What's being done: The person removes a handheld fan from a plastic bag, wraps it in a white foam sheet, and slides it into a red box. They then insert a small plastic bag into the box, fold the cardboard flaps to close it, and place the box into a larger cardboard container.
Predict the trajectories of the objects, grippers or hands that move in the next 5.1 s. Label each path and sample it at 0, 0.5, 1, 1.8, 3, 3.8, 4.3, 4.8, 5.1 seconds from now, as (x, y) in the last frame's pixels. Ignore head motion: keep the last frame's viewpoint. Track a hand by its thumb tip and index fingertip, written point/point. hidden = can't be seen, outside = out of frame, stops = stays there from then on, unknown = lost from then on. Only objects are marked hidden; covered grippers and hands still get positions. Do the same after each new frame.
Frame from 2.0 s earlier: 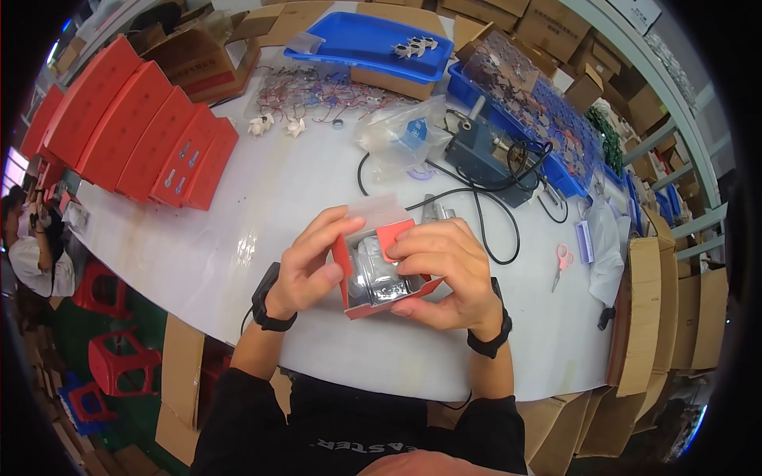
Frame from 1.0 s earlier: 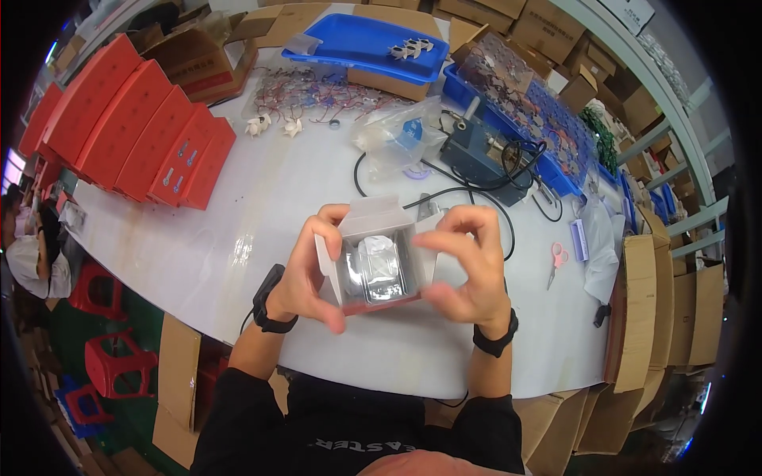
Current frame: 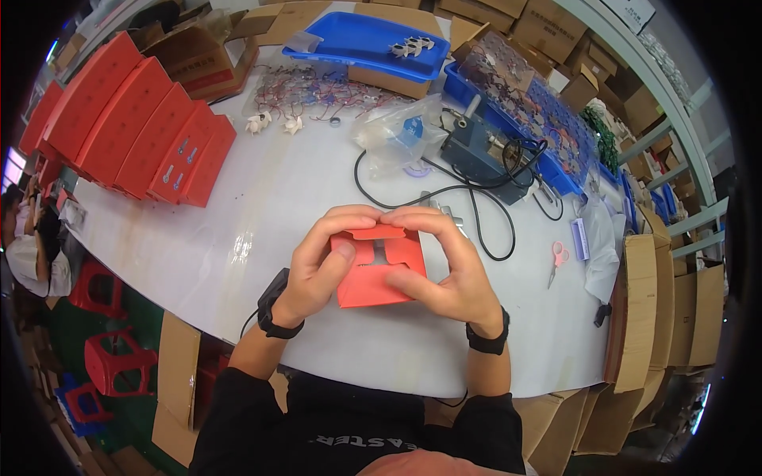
red handheld fan box: (377, 264) (381, 268) (386, 274) (379, 279) (320, 238) (225, 164) (227, 176) stops
left hand: (348, 248)/(372, 220) (350, 261)/(372, 240) (361, 268)/(381, 230) (360, 255)/(377, 243) (307, 310)/(277, 255) (231, 213)/(210, 185) (183, 379)/(184, 373) (262, 368)/(253, 364) (270, 351)/(256, 346)
right hand: (395, 273)/(392, 223) (399, 285)/(393, 247) (395, 281)/(396, 241) (397, 266)/(393, 235) (341, 273)/(315, 249) (335, 283)/(319, 263) (347, 275)/(329, 257) (272, 336)/(256, 305) (261, 347)/(258, 308)

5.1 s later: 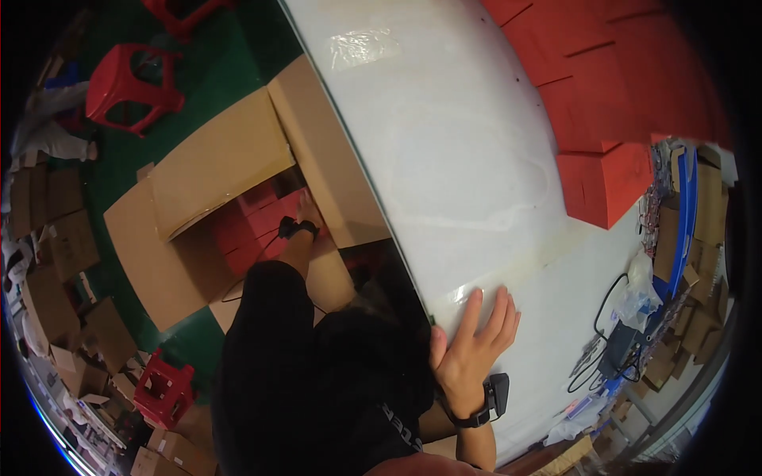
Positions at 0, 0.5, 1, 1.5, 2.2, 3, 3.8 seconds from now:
red handheld fan box: hidden hidden hidden (254, 202) (594, 398) (595, 385) (618, 391)
left hand: (322, 208)/(313, 190) (412, 257)/(402, 240) (388, 282)/(381, 254) (245, 208)/(205, 182) (553, 405)/(627, 401) (561, 402)/(619, 404) (596, 392)/(642, 386)
right hand: (437, 326)/(478, 292) (424, 319)/(462, 295) (398, 291)/(449, 259) (417, 293)/(464, 269) (601, 410)/(616, 373) (580, 397)/(607, 369) (578, 404)/(624, 380)

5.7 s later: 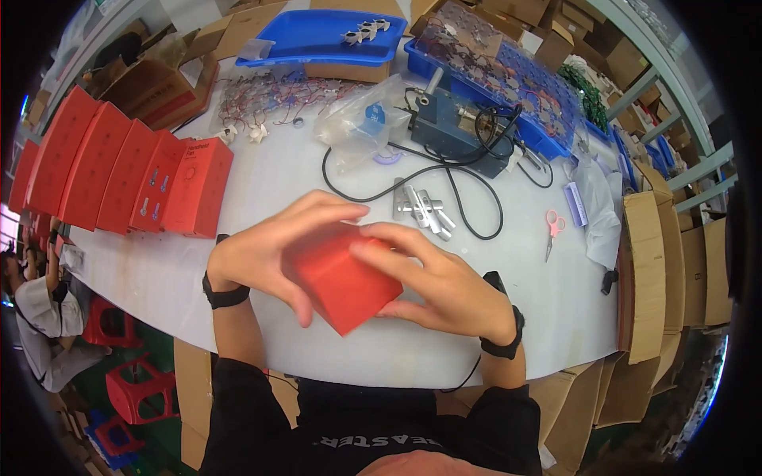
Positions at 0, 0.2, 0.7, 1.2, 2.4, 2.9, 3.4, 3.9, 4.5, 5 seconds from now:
red handheld fan box: (343, 274) (361, 270) (352, 241) (353, 239) (350, 239) (349, 226) (318, 226) (344, 226) (329, 250) (365, 261)
left hand: (310, 324)/(358, 205) (344, 330)/(387, 206) (361, 296)/(386, 191) (367, 294)/(391, 187) (373, 271)/(390, 201) (359, 263)/(373, 214) (309, 270)/(321, 213) (347, 268)/(350, 229) (328, 242)/(314, 242) (370, 275)/(360, 271)
right hand: (380, 302)/(375, 224) (397, 298)/(384, 241) (384, 285)/(388, 226) (382, 280)/(392, 226) (393, 259)/(388, 209) (394, 248)/(379, 204) (414, 233)/(429, 170) (408, 228)/(405, 187) (358, 293)/(372, 280) (391, 285)/(398, 247)

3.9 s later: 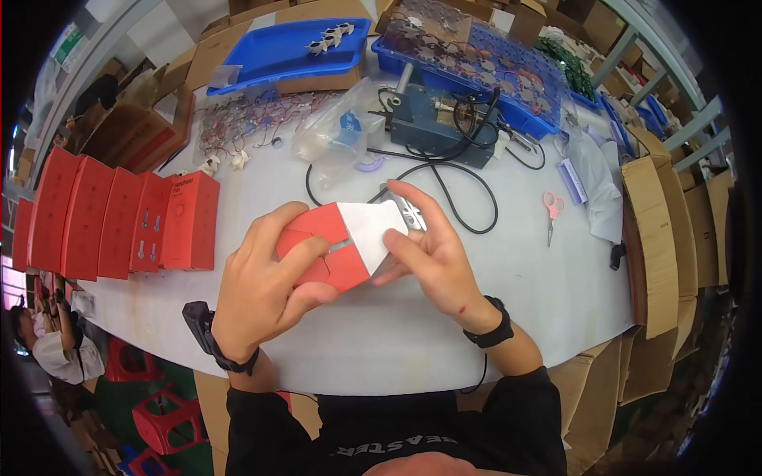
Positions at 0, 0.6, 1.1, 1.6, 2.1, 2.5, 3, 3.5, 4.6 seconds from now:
red handheld fan box: (324, 248) (311, 298) (387, 328) (410, 318) (427, 319) (335, 308) (372, 307) (353, 325) (252, 224)
clear plastic tray: hidden hidden hidden hidden hidden (357, 286) hidden hidden (338, 267)
left hand: (333, 289)/(329, 251) (308, 268)/(296, 269) (354, 296)/(345, 292) (390, 320)/(376, 304) (391, 329)/(370, 300) (336, 346)/(334, 307) (361, 307)/(357, 233) (337, 348)/(367, 264) (255, 253)/(276, 196)
right hand: (389, 240)/(382, 197) (349, 312)/(359, 299) (379, 301)/(379, 263) (397, 270)/(392, 249) (391, 258)/(404, 240) (390, 283)/(403, 264) (387, 285)/(384, 258) (402, 307)/(381, 277) (400, 310)/(401, 299)

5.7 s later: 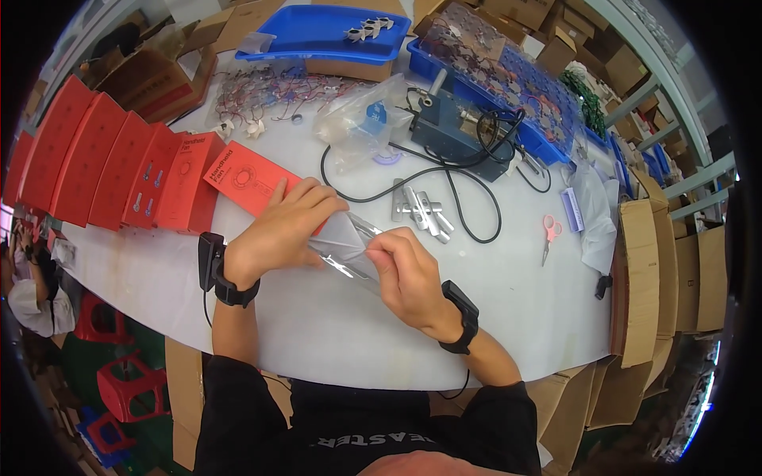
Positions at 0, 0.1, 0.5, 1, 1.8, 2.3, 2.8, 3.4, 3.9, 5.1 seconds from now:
clear plastic tray: (351, 256) (351, 258) (364, 272) (354, 258) stops
white translucent sleeve bag: (348, 240) (347, 240) (368, 248) (414, 248) (379, 199) (356, 215) (281, 230) (277, 317) (255, 312) (255, 312)
grey handheld fan: hidden hidden hidden hidden hidden (391, 237) (351, 264) (346, 331) (361, 336) (350, 339)
left hand: (314, 263)/(343, 213) (316, 265)/(343, 214) (316, 272)/(346, 206) (354, 293)/(385, 206) (282, 144)/(304, 142) (287, 140)/(318, 147) (197, 133)/(213, 141) (306, 336)/(296, 301) (350, 349)/(356, 309) (339, 358)/(342, 312)
right hand: (367, 253)/(371, 246) (371, 251)/(372, 243) (408, 249)/(412, 241) (510, 208)/(491, 201) (474, 224)/(502, 188) (392, 264)/(411, 198) (399, 263)/(372, 240) (375, 345)/(377, 323) (383, 357)/(374, 327) (376, 354)/(372, 325)

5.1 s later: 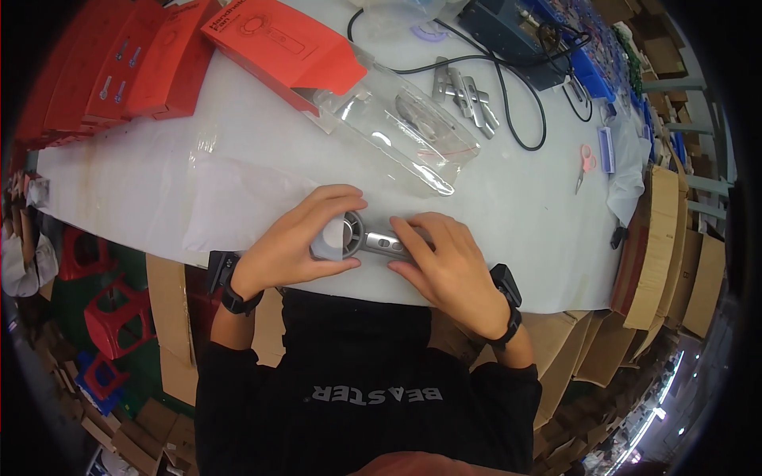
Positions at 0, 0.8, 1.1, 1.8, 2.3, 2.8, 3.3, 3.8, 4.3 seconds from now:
grey handheld fan: (369, 239) (373, 234) (372, 238) (375, 238) (381, 236) (386, 237) (388, 241) (383, 240) (371, 236)
left hand: (351, 264)/(363, 203) (364, 263)/(360, 171) (363, 263)/(361, 174) (365, 259)/(372, 177) (369, 256)/(373, 179) (367, 254)/(380, 208) (366, 252)/(377, 221) (363, 254)/(374, 222) (354, 255)/(369, 221)
right hand: (399, 261)/(400, 223) (391, 256)/(401, 241) (390, 258)/(400, 243) (397, 261)/(403, 241) (413, 259)/(404, 236) (429, 259)/(419, 239) (436, 263)/(428, 237) (427, 259)/(417, 235) (404, 256)/(398, 229)

